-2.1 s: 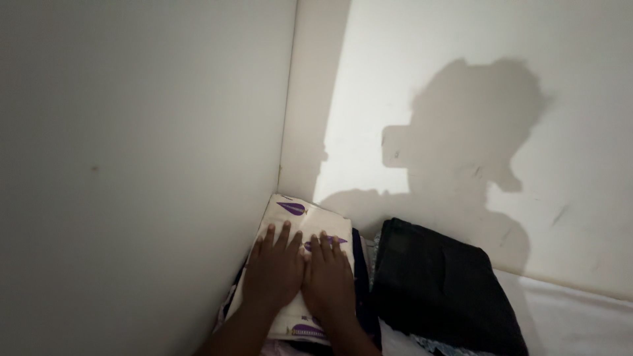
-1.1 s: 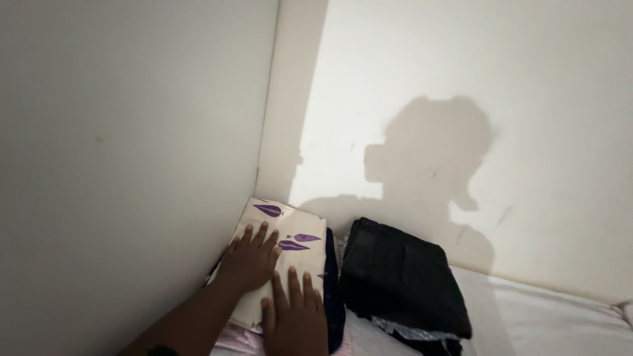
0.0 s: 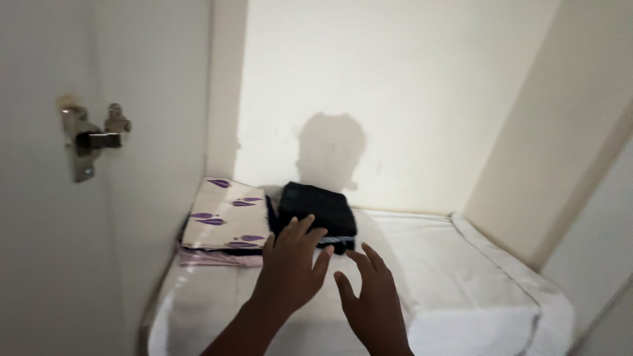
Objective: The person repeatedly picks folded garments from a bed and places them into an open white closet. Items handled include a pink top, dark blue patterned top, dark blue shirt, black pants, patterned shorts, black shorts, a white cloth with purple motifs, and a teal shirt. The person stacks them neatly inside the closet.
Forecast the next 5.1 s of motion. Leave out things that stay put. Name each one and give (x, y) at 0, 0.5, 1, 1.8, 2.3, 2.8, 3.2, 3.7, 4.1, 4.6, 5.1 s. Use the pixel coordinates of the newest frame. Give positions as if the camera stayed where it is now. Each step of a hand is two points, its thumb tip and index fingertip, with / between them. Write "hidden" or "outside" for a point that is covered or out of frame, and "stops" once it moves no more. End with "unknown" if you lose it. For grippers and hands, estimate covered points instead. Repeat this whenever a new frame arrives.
left hand: (329, 251)/(322, 231) (493, 344)/(451, 292) outside unknown
right hand: (337, 277)/(350, 250) outside/(570, 336) unknown

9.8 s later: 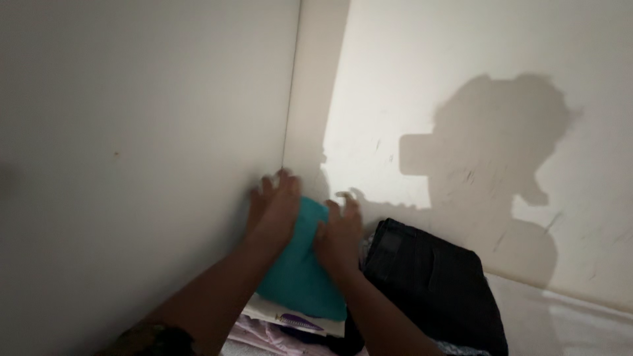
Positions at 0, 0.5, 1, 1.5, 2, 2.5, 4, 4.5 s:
folded teal shirt: (302, 259) (319, 245) (319, 245) (319, 245) (319, 245) (319, 245) (307, 238) (313, 237)
left hand: (289, 211)/(288, 189) (298, 230)/(300, 212) (294, 227)/(298, 214) (298, 225)/(302, 211) (317, 232)/(303, 201) (315, 244)/(291, 206) (299, 205)/(280, 216) (304, 203)/(313, 186)
right hand: (321, 225)/(332, 200) (303, 236)/(317, 215) (300, 238)/(320, 216) (292, 247)/(313, 217) (276, 286)/(288, 249) (372, 248)/(404, 227) (375, 251)/(404, 227) (376, 256)/(406, 234)

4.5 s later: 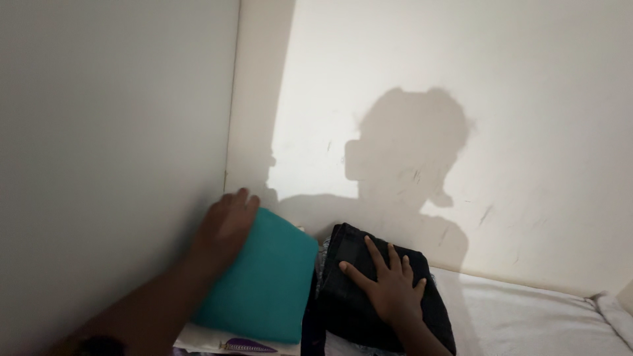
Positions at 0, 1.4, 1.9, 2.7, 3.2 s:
folded teal shirt: (255, 274) outside outside hidden hidden
left hand: (249, 219)/(258, 197) outside/(235, 285) unknown
right hand: (341, 271)/(370, 240) outside unknown

